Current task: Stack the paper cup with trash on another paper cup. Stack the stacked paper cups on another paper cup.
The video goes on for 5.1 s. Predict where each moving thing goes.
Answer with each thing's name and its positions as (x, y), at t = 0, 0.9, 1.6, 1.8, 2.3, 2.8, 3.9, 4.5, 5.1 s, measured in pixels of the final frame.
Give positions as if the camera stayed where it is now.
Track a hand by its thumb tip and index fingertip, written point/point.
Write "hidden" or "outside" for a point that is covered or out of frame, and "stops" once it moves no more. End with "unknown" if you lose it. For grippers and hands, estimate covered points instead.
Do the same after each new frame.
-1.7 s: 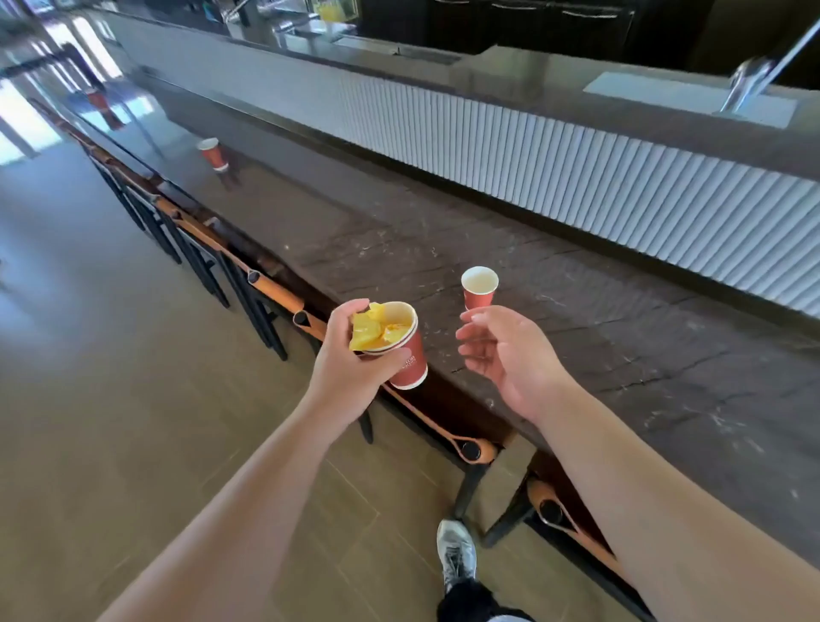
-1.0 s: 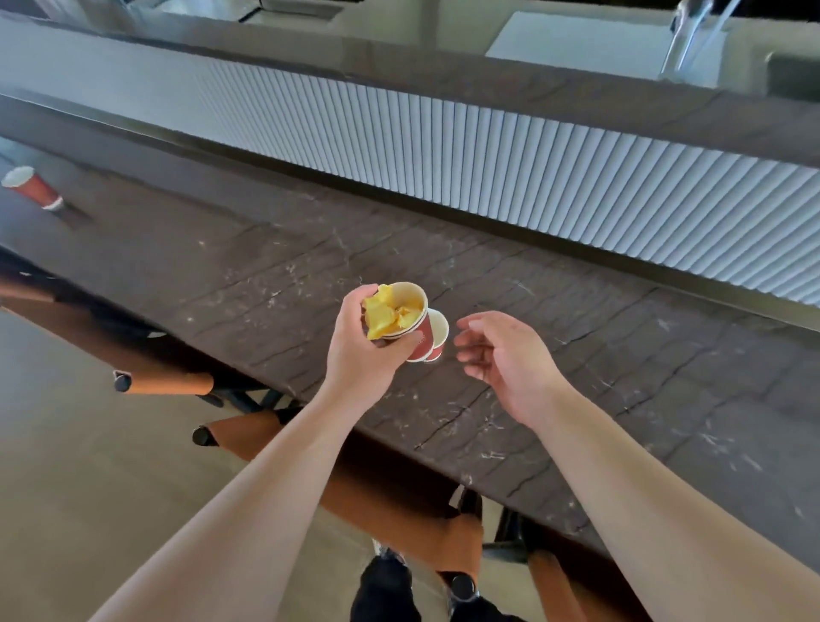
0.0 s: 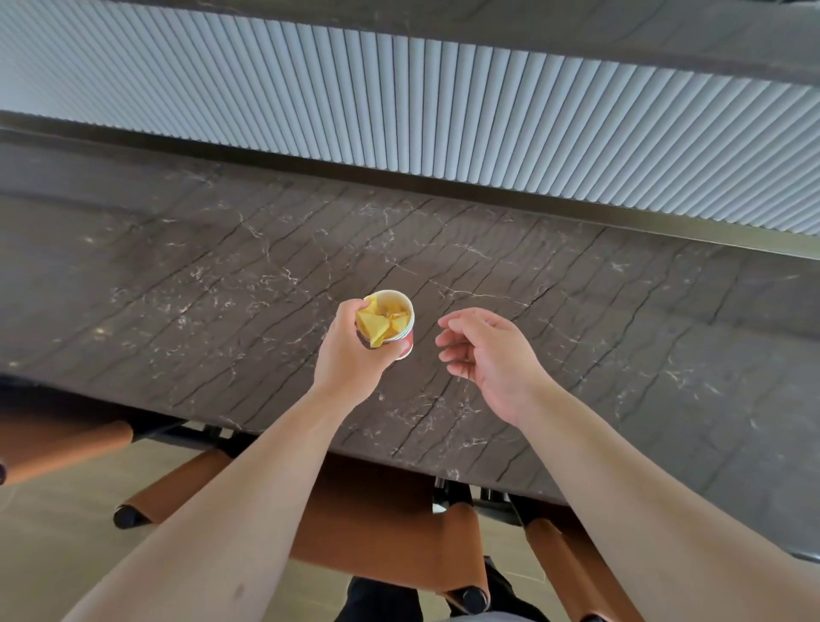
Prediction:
red paper cup with yellow wrapper: (387, 322) (456, 368) (360, 330) (229, 359) outside outside outside outside outside
red paper cup: (405, 350) (443, 374) (351, 351) (231, 395) outside outside outside outside outside
left hand: (410, 341)/(372, 305) (461, 387)/(444, 324) (390, 348)/(342, 294) (272, 372)/(203, 315) outside outside outside outside outside
right hand: (450, 327)/(438, 326) (514, 337)/(499, 338) (451, 320)/(433, 318) (350, 336)/(330, 337) outside outside outside outside outside

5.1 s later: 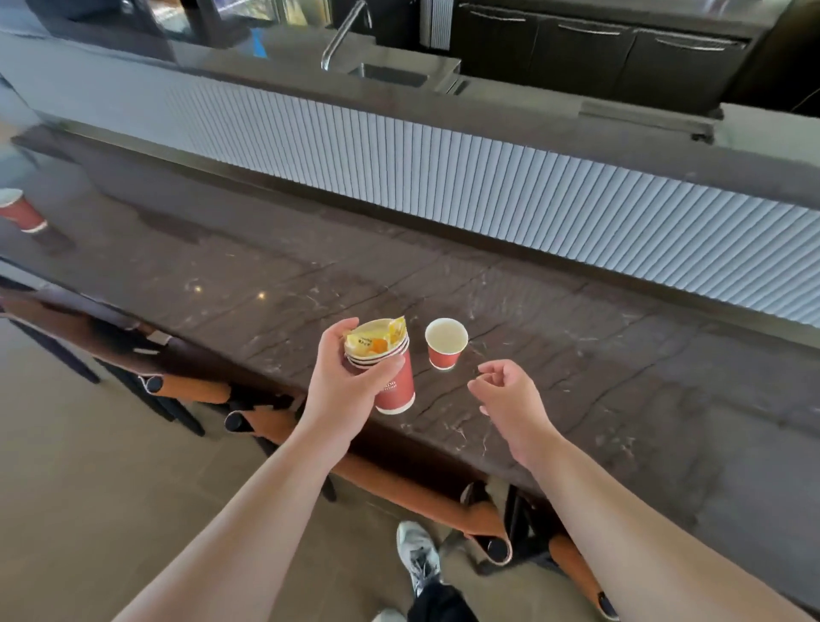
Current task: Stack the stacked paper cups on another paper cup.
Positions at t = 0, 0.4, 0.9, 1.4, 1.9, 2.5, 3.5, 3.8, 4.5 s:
red paper cup with yellow wrapper: (378, 346) (385, 303) (391, 277) (371, 257) (350, 252) (245, 260) outside outside outside
red paper cup: (392, 383) (396, 334) (401, 306) (386, 286) (367, 278) hidden hidden hidden hidden
red paper cup: (446, 344) (446, 344) (441, 341) (429, 329) (381, 308) (284, 293) outside outside outside
left hand: (398, 365)/(363, 323) (402, 314)/(371, 286) (406, 287)/(378, 263) (388, 264)/(359, 245) (368, 262)/(338, 234) (275, 276)/(239, 246) outside outside outside
right hand: (472, 383)/(477, 369) (445, 349)/(473, 316) (433, 353)/(453, 314) (424, 340)/(438, 307) (366, 319)/(384, 269) (250, 310)/(270, 241) outside outside outside

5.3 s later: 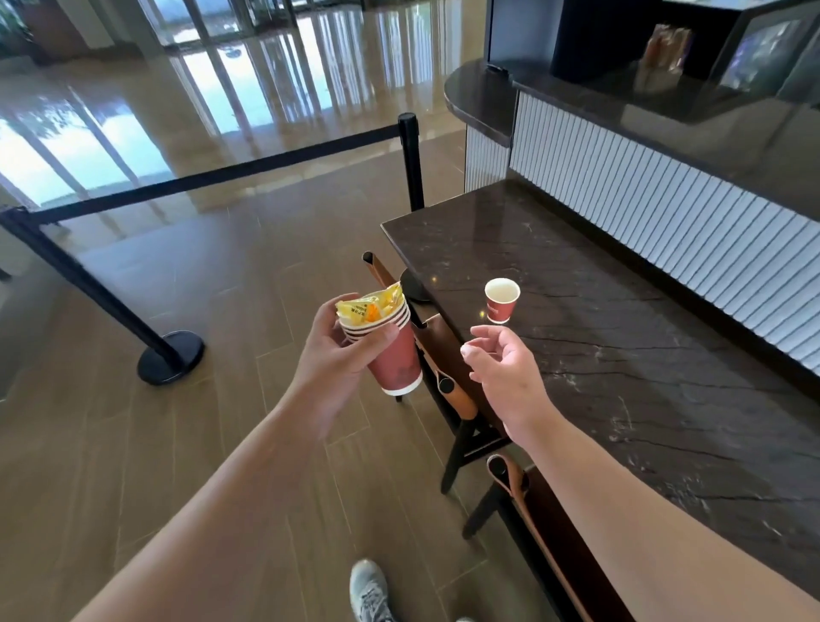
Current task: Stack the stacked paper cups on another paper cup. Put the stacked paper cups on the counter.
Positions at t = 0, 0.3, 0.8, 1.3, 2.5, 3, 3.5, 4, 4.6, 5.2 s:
red paper cup with yellow wrapper: (374, 315) (368, 271) (368, 209) (423, 214) (377, 174) (268, 189) (26, 205) outside outside outside
red paper cup: (393, 360) (380, 307) (374, 239) (425, 241) (389, 193) hidden hidden hidden hidden hidden
red paper cup: (501, 300) (501, 300) (501, 300) (501, 300) (400, 213) (288, 208) (62, 226) outside outside outside
left hand: (392, 334)/(368, 301) (383, 282)/(365, 260) (372, 209)/(372, 204) (430, 216)/(425, 213) (390, 182)/(374, 170) (283, 198)/(266, 184) (33, 203)/(38, 206) outside outside outside
right hand: (466, 347)/(468, 331) (447, 308)/(453, 298) (456, 275)/(465, 269) (485, 297)/(528, 289) (380, 218)/(397, 194) (265, 219)/(281, 185) (34, 230)/(49, 202) outside outside outside

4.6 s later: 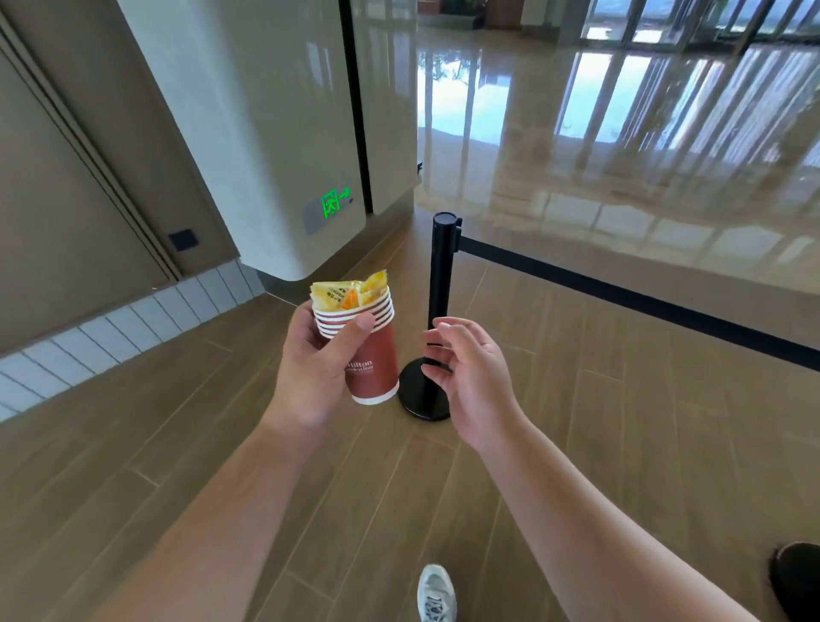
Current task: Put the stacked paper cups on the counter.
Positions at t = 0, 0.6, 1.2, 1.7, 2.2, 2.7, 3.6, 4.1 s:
red paper cup with yellow wrapper: (352, 304) (347, 170) (282, 115) (298, 104) (361, 75) (394, 56) (437, 37) (482, 19)
red paper cup: (366, 362) (359, 215) (287, 146) (300, 131) (359, 98) (392, 78) (433, 52) (479, 35)
left hand: (366, 322)/(348, 299) (356, 173)/(345, 172) (282, 115)/(284, 117) (302, 109)/(302, 107) (362, 76)/(365, 79) (393, 57)/(397, 61) (436, 35)/(439, 42) (483, 22)/(484, 23)
right hand: (440, 330)/(430, 326) (415, 205)/(408, 201) (330, 127)/(330, 129) (339, 115)/(337, 113) (390, 86)/(390, 86) (421, 79)/(419, 75) (457, 47)/(456, 44) (500, 31)/(499, 28)

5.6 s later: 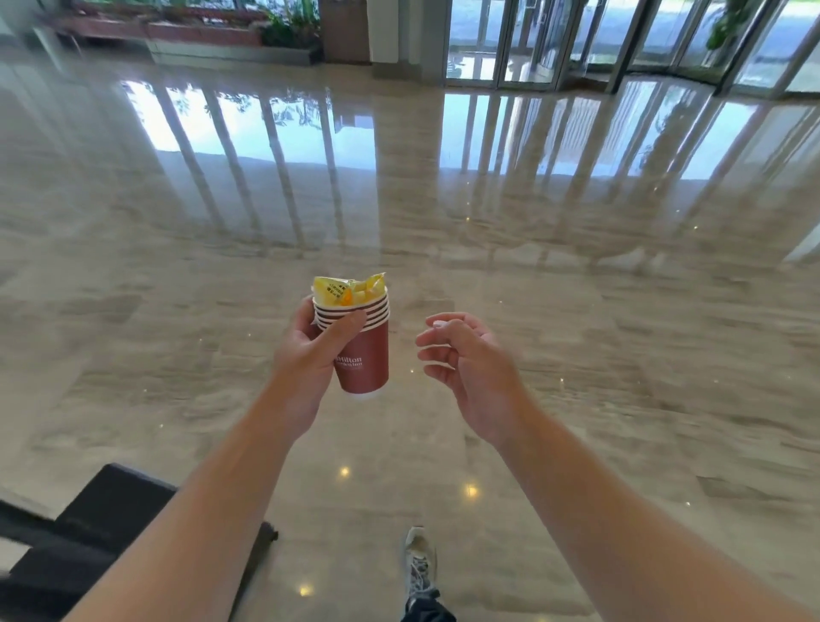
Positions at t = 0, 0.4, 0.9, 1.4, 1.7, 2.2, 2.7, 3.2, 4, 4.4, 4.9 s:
red paper cup with yellow wrapper: (350, 300) (342, 163) (315, 113) (295, 72) (307, 64) (342, 39) (346, 37) (337, 15) (349, 9) (347, 5) outside
red paper cup: (360, 357) (350, 203) (323, 143) (300, 95) (310, 84) (344, 57) (349, 52) (338, 28) (351, 19) (350, 15) (340, 5)
left hand: (361, 320)/(350, 300) (350, 170)/(340, 169) (321, 116)/(315, 119) (299, 76)/(298, 76) (310, 65)/(309, 69) (345, 41)/(342, 44) (350, 39)/(347, 40) (338, 16)/(337, 19) (350, 10)/(349, 10) (348, 7)/(348, 7) outside
right hand: (434, 329)/(428, 322) (397, 184)/(393, 176) (362, 136)/(359, 131) (333, 85)/(330, 80) (344, 77)/(341, 73) (369, 50)/(366, 47) (371, 46)/(369, 43) (358, 23)/(356, 21) (365, 16)/(364, 15) (365, 12)/(363, 11) (354, 4)/(353, 3)

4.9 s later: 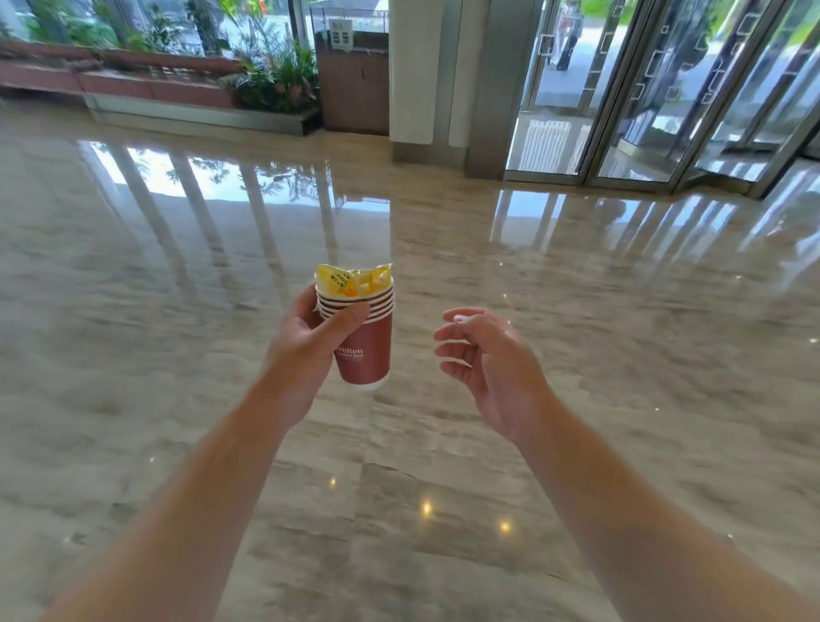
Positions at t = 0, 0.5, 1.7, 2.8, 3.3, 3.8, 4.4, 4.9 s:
red paper cup with yellow wrapper: (355, 291) (359, 171) (335, 92) (353, 55) (354, 53) (349, 42) (366, 36) (365, 31)
red paper cup: (363, 349) (367, 210) (339, 111) (354, 69) (355, 64) (349, 52) (366, 44) (366, 39)
left hand: (368, 313)/(357, 285) (365, 179)/(363, 176) (337, 95)/(336, 94) (355, 58)/(352, 58) (355, 53)/(354, 56) (350, 42)/(350, 45) (367, 36)/(365, 38) (367, 31)/(365, 33)
right hand: (453, 322)/(445, 317) (419, 200)/(414, 196) (367, 100)/(364, 98) (370, 65)/(368, 63) (371, 62)/(370, 60) (367, 48)/(365, 47) (380, 40)/(378, 41) (382, 36)/(380, 35)

